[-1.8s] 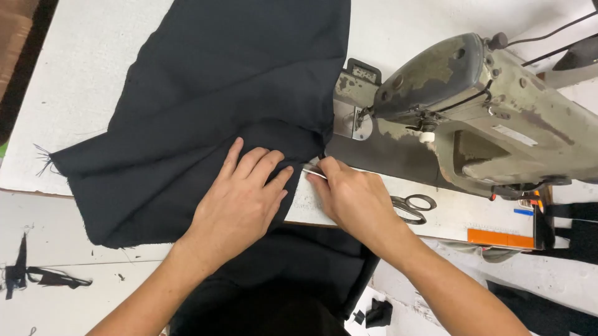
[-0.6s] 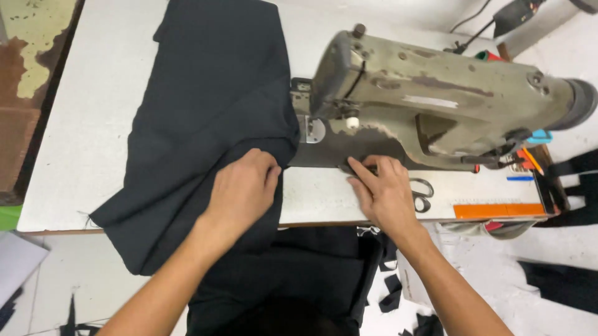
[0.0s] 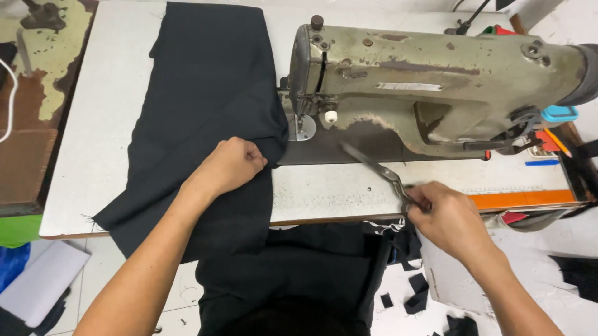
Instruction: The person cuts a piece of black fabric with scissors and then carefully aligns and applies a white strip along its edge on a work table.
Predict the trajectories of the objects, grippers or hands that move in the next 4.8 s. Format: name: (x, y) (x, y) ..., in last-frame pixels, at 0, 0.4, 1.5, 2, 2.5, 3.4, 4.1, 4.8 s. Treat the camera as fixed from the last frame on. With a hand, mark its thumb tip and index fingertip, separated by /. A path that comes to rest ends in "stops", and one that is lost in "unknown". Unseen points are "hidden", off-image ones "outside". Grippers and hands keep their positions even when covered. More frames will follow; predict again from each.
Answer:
large black fabric piece: (206, 135) (203, 136) (204, 136) (184, 114) (185, 132) (207, 125) (273, 162) (224, 112)
large metal scissors: (390, 176) (313, 235) (379, 206) (427, 153) stops
left hand: (257, 163)/(258, 170) (252, 161)/(252, 175) (237, 183)/(230, 203) (284, 155)/(294, 139) (212, 180)/(222, 158) (290, 217)/(283, 169) (262, 159)/(272, 141) (294, 175)/(286, 138)
right hand: (410, 209)/(412, 199) (317, 275)/(331, 290) (369, 235)/(393, 250) (430, 182)/(443, 188) (316, 257)/(305, 244) (287, 192)/(285, 189) (290, 209)/(301, 177) (285, 202)/(296, 159)

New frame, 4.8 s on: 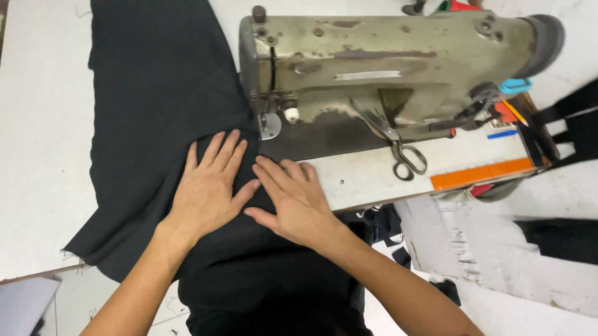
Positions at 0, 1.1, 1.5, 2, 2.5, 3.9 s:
large black fabric piece: (168, 126) (179, 107) (179, 102) (187, 101) (192, 116) (178, 87)
left hand: (256, 184)/(244, 145) (274, 146)/(254, 108) (274, 144)/(253, 109) (280, 154)/(256, 114) (285, 214)/(280, 183) (252, 149)/(244, 117)
right hand: (250, 214)/(256, 167) (259, 169)/(267, 128) (305, 143)/(315, 110) (316, 201)/(318, 223) (317, 195)/(312, 181) (258, 186)/(264, 152)

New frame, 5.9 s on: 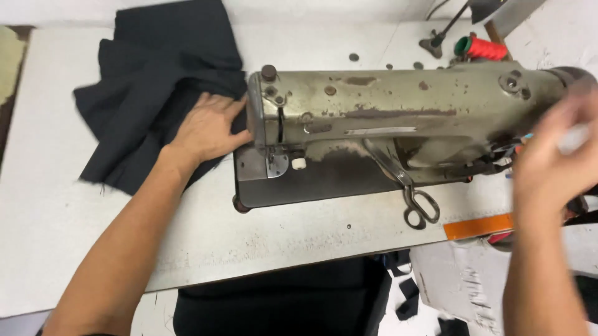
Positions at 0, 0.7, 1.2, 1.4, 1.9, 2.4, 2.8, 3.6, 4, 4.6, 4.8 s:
large black fabric piece: (163, 89) (123, 121) (132, 148) (146, 192) (145, 181) (141, 182) (143, 187) (137, 187) (136, 177) (133, 188) (133, 188)
large metal scissors: (405, 180) (281, 246) (295, 296) (262, 302) (266, 314) (259, 300) (249, 279) (215, 325) (214, 330) (236, 286) (234, 263)
left hand: (254, 131)/(245, 104) (192, 160)/(191, 162) (211, 255)/(214, 223) outside/(204, 296) (215, 230)/(214, 224) (196, 230)/(197, 239) (196, 237)/(193, 248) (124, 305)/(116, 283) (189, 226)/(175, 238) (164, 245)/(171, 245) (167, 249)/(172, 251)
right hand: (512, 141)/(516, 132) (325, 261)/(279, 263) outside/(285, 297) outside/(260, 305) outside/(263, 317) (279, 333)/(249, 308) (263, 313)/(247, 281) outside/(209, 329) outside/(207, 334) (249, 326)/(222, 297) (240, 284)/(214, 286)

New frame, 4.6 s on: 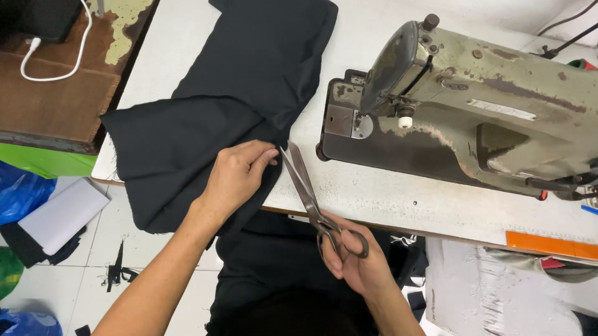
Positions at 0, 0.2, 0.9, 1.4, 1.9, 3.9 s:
large black fabric piece: (234, 107) (234, 108) (237, 113) (258, 118) (281, 88) (381, 136)
large metal scissors: (313, 211) (312, 193) (365, 218) (481, 189) (486, 186) (486, 186)
left hand: (273, 152)/(276, 154) (275, 155)/(276, 159) (250, 163)/(249, 171) (302, 218)/(309, 173) (320, 205)/(327, 160) unknown
right hand: (341, 233)/(312, 209) (335, 200)/(304, 199) (376, 248)/(367, 212) (474, 220)/(484, 194) (354, 152)/(354, 129) outside

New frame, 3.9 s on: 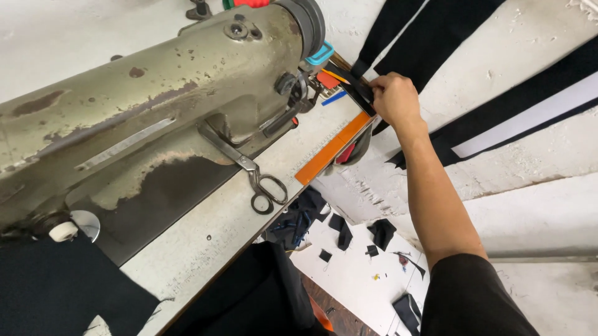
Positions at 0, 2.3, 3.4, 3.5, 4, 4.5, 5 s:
large black fabric piece: (61, 285) (61, 285) (61, 285) (61, 285) (61, 285) (61, 285) outside
black zipper: hidden hidden (357, 121) (302, 223) outside outside outside
black fabric strip: (360, 86) hidden (359, 99) stops
right hand: (375, 90)/(370, 85) (303, 27)/(307, 15) (373, 85)/(370, 92) (326, 207)/(329, 212) outside outside (121, 200)/(139, 180)

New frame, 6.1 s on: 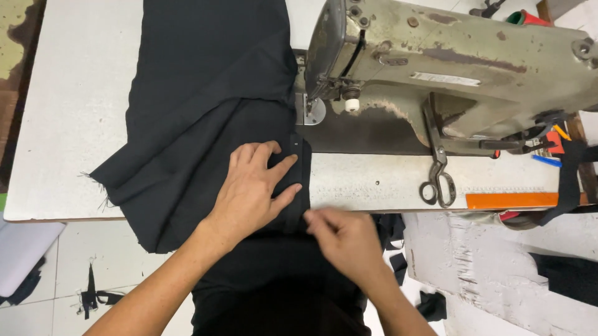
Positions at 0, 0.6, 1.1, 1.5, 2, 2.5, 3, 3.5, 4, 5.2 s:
large black fabric piece: (206, 107) (207, 106) (205, 106) (205, 96) (208, 81) (212, 64) (213, 64) (216, 79) (222, 88) (220, 81)
black zipper: (294, 191) (293, 190) (292, 186) (293, 187) (301, 173) (312, 167) stops
left hand: (298, 188)/(293, 156) (292, 188)/(291, 161) (292, 188)/(290, 160) (297, 187)/(291, 156) (306, 157)/(300, 128) (309, 153)/(309, 122) (311, 155)/(308, 124) (313, 189)/(310, 164) (309, 232)/(312, 223) (304, 182)/(304, 150)
right hand: (307, 215)/(309, 228) (302, 178)/(302, 158) (303, 178)/(299, 153) (303, 175)/(297, 146) (326, 91)/(337, 111) (329, 112)/(337, 114) (484, 147)/(505, 134) (398, 190)/(399, 166) (318, 226)/(312, 203) (331, 226)/(311, 203)

